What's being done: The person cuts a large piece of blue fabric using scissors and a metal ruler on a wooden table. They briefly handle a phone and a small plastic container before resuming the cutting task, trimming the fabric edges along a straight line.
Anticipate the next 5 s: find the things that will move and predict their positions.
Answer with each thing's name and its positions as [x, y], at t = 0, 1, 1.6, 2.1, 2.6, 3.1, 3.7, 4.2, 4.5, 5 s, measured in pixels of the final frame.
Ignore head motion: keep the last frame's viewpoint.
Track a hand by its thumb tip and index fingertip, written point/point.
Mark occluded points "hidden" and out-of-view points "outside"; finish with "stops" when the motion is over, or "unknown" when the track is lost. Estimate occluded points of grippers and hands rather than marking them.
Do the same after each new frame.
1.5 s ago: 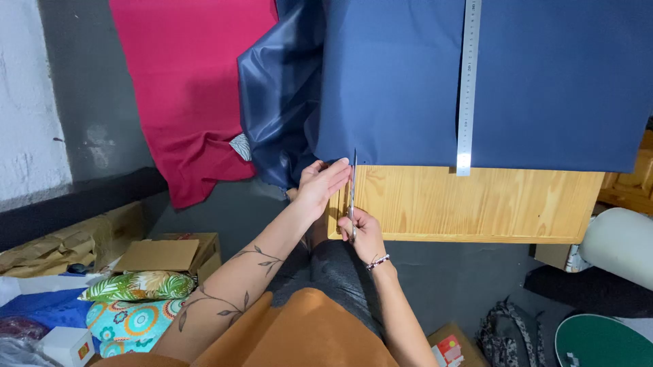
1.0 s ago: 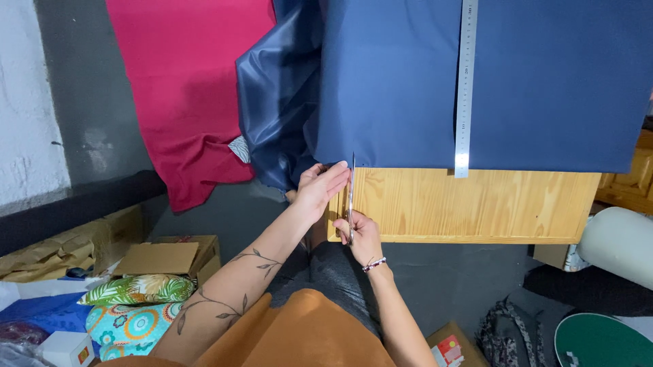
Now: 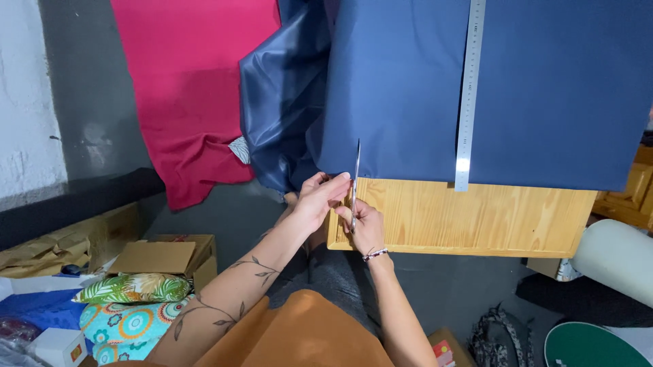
metal scissors: [355, 186] [357, 161] [359, 152] [361, 146] [362, 138] [365, 127] [367, 110] [366, 93] [367, 87] [368, 77]
shiny navy fabric offcut: [288, 106] [284, 100] [286, 96] [287, 94] [290, 86] [294, 77] stops
right hand: [332, 204]/[345, 224] [336, 182]/[347, 205] [338, 170]/[348, 195] [339, 165]/[351, 191] [339, 158]/[354, 183] [340, 147]/[358, 173] [344, 132]/[360, 158] [344, 113]/[361, 142] [345, 107]/[361, 135] [346, 94]/[362, 124]

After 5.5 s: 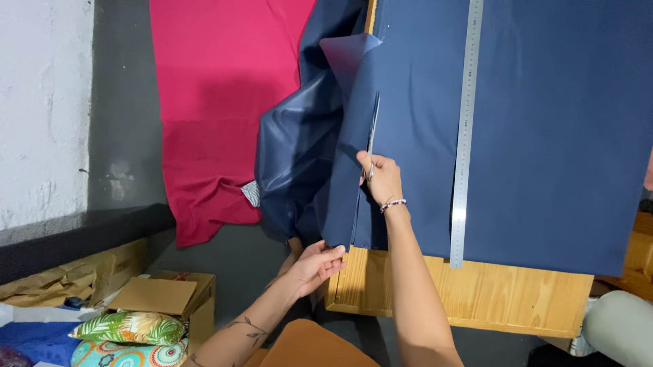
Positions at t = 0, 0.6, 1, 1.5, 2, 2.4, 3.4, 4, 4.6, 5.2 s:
metal scissors: [372, 136] [373, 134] [374, 124] [375, 114] [379, 102] [378, 97] [377, 85] [378, 81] [383, 85] [421, 199]
left hand: [346, 247]/[342, 244] [345, 252]/[342, 247] [345, 251]/[340, 251] [346, 252]/[340, 252] [346, 251]/[340, 253] [347, 251]/[340, 252] [346, 249]/[340, 249] [347, 250]/[341, 248] [347, 248]/[337, 257] [270, 174]/[263, 180]
right hand: [357, 149]/[363, 181] [354, 148]/[365, 178] [356, 138]/[368, 168] [358, 126]/[367, 157] [364, 116]/[370, 146] [361, 110]/[371, 141] [356, 95]/[375, 127] [361, 94]/[369, 128] [365, 96]/[371, 131] [397, 210]/[403, 236]

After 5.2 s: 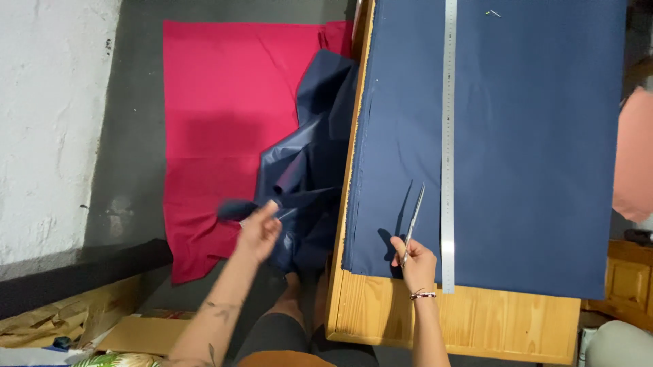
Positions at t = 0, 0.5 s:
metal scissors: [412, 226] [392, 247]
shiny navy fabric offcut: [304, 173] [286, 190]
left hand: [274, 205]/[267, 211] [283, 237]/[279, 232]
right hand: [391, 237]/[398, 261] [372, 261]/[388, 281]

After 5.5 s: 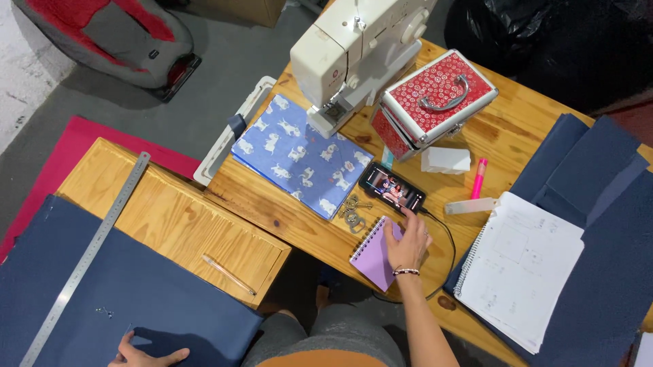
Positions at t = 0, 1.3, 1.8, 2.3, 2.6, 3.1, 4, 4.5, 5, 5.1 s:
small bunch of metal pins: [103, 311] [103, 311] [103, 311] [103, 311] [103, 311] [103, 311] [103, 311] [100, 317] [135, 287] [162, 282]
left hand: [187, 345]/[130, 335] [192, 346]/[134, 334] [191, 347]/[133, 334] [189, 349]/[132, 335] [189, 348]/[132, 335] [190, 350]/[132, 335] outside outside outside outside
right hand: [389, 221]/[401, 211] [381, 201]/[392, 185] [387, 207]/[391, 216] [413, 223]/[419, 232] [405, 214]/[413, 206] [353, 226]/[355, 227] [162, 303]/[162, 296] [99, 320]/[107, 314] [137, 295]/[138, 291] [158, 291]/[161, 285]

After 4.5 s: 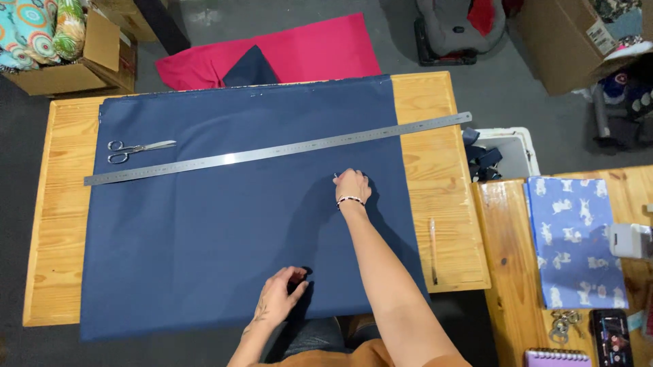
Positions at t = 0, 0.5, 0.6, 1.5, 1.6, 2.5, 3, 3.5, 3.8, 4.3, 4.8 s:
small bunch of metal pins: [336, 176] [371, 184] [387, 201] [432, 254] [433, 260] [395, 251] hidden hidden hidden hidden hidden
left hand: [305, 281]/[305, 274] [302, 254]/[304, 246] [317, 242]/[318, 234] [416, 250]/[413, 250] [434, 260]/[433, 263] [396, 254]/[391, 254] [442, 317]/[439, 315] outside outside outside outside
right hand: [336, 179]/[342, 180] [370, 191]/[372, 190] [382, 205]/[386, 202] [432, 257]/[430, 255] [438, 254]/[436, 251] [400, 246]/[395, 246] [517, 334]/[513, 330] outside outside outside outside

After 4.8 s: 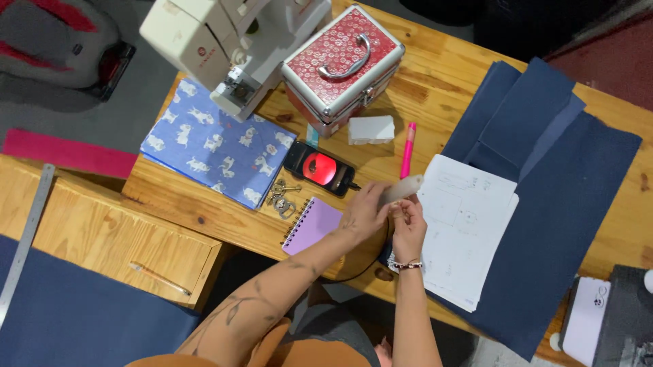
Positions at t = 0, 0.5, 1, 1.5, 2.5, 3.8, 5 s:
small translucent plastic container: [400, 191] [345, 209] [327, 223] [281, 235] [266, 230] [247, 216] [216, 186]
left hand: [387, 204]/[390, 183] [335, 234]/[335, 209] [309, 246]/[305, 220] [278, 253]/[274, 232] [256, 251]/[255, 230] [231, 254]/[224, 233] outside
right hand: [394, 204]/[393, 208] [333, 212]/[332, 211] [313, 229]/[314, 226] [320, 235]/[322, 234] [273, 226]/[270, 221] [238, 226]/[250, 201] [164, 294]/[157, 271]

